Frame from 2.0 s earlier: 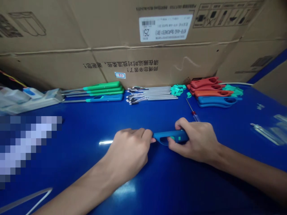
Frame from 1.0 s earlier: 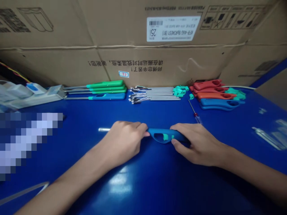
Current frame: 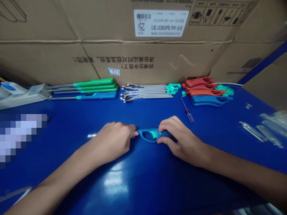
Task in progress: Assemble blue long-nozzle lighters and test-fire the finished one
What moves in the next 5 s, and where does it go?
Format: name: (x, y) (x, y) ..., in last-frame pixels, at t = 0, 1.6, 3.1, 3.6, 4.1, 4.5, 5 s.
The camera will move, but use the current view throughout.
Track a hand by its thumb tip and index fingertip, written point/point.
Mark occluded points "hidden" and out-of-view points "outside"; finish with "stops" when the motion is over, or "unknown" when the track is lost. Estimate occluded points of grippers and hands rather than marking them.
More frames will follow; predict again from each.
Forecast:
blue long-nozzle lighter: (144, 132) (151, 136) hidden (139, 176) (136, 167) (137, 152) (145, 118)
teal plastic nozzle collar: hidden hidden (154, 121) (160, 121) (160, 128) (155, 136) (102, 118)
left hand: (132, 132)/(130, 139) (136, 126)/(141, 130) unknown
right hand: (159, 137)/(159, 135) (185, 93)/(182, 94) (162, 125)/(156, 124) (163, 122)/(161, 122) (161, 126)/(159, 130) (153, 140)/(156, 136) (187, 90)/(169, 103)

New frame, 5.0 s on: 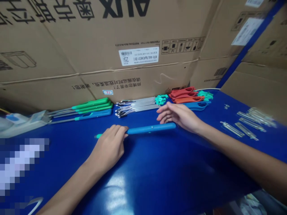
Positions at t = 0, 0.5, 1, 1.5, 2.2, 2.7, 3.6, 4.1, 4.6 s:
blue long-nozzle lighter: (136, 130) (141, 138) (144, 127) (140, 136) (140, 137) (141, 136) (142, 138) stops
teal plastic nozzle collar: (99, 136) (101, 140) (113, 130) (126, 139) (132, 139) (133, 137) (133, 139) stops
left hand: (124, 133)/(128, 133) (131, 140)/(134, 129) (114, 133)/(116, 129) (127, 142)/(130, 138) (133, 142)/(134, 137) (130, 141)/(130, 138) (132, 142)/(133, 139) stops
right hand: (165, 104)/(155, 115) (153, 141)/(150, 137) (159, 131)/(156, 128) (156, 138)/(153, 135) (155, 140)/(152, 137) (155, 139)/(153, 136) (154, 141)/(152, 139) (153, 142)/(153, 143) (152, 145)/(154, 148)

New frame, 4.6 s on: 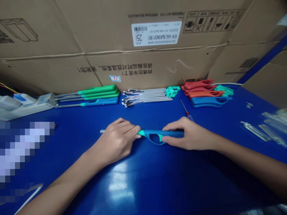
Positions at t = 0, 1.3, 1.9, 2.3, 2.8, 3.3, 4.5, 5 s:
blue long-nozzle lighter: (150, 133) (149, 136) (149, 137) (154, 125) (147, 130) (150, 136) (146, 132) (138, 136)
teal plastic nozzle collar: (142, 133) (141, 136) (142, 137) (146, 124) (138, 131) hidden hidden hidden
left hand: (140, 134)/(141, 133) (135, 133)/(141, 140) (140, 135)/(143, 137) (135, 128)/(134, 125) (142, 135)/(142, 130) (151, 141)/(151, 135) (147, 142)/(146, 133) (139, 131)/(141, 131)
right hand: (163, 139)/(163, 142) (159, 147)/(164, 153) (161, 143)/(170, 150) (168, 131)/(166, 130) (165, 135)/(161, 128) (160, 142)/(157, 137) (162, 138)/(159, 130) (164, 144)/(160, 131)

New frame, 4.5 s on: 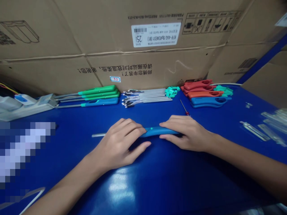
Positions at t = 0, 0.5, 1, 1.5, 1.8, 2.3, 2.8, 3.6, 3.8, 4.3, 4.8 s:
blue long-nozzle lighter: (146, 132) (138, 136) (138, 137) (138, 136) (135, 142) stops
left hand: (147, 141)/(146, 133) (139, 131)/(141, 131) (140, 132)/(143, 131) (146, 141)/(148, 132) (149, 144)/(150, 133) (149, 147)/(149, 133) (153, 150)/(154, 138) (152, 146)/(153, 139) stops
right hand: (162, 138)/(159, 130) (164, 143)/(160, 131) (192, 103)/(190, 103) (252, 97)/(251, 94) (247, 107)/(245, 105) (240, 112)/(240, 108) (242, 102)/(240, 104) (214, 112)/(219, 117) (182, 131)/(184, 133) (169, 136)/(170, 141) (170, 138)/(171, 143)

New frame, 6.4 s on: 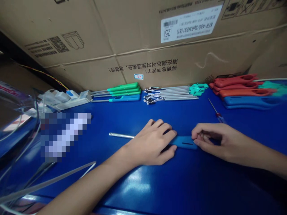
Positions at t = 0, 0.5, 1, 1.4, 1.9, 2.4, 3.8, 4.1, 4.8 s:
blue long-nozzle lighter: (158, 140) (158, 140) (158, 140) (158, 140) (158, 140) (158, 140) (151, 135) (151, 133) (154, 135)
purple-handled screwdriver: (217, 114) (217, 114) (217, 114) (217, 114) (217, 114) (217, 114) (218, 112) (232, 116) (220, 126)
left hand: (177, 148)/(177, 136) (177, 146)/(181, 135) (180, 148)/(182, 139) (181, 149)/(183, 141) (182, 150)/(184, 142) (183, 151)/(185, 142) (182, 147)/(180, 136) (183, 148)/(188, 141) (186, 155)/(192, 147)
right hand: (193, 141)/(195, 143) (199, 142)/(194, 144) (196, 141)/(196, 146) (194, 141)/(198, 147) (191, 138)/(206, 148) (201, 144)/(200, 148) (221, 123)/(218, 120) (252, 111)/(235, 117) (225, 121)/(229, 123)

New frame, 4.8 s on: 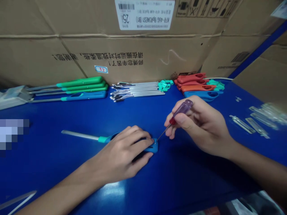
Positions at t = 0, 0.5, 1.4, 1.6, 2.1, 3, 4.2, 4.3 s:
purple-handled screwdriver: (173, 121) (170, 124) (160, 133) (162, 135) (162, 131) (160, 136) (157, 127) (159, 125)
right hand: (174, 116)/(178, 117) (172, 120)/(174, 118) (159, 142)/(155, 144) (158, 144)/(158, 144) (155, 142)/(158, 141) (155, 145)/(157, 144) (154, 137)/(151, 138) (156, 136)/(152, 138)

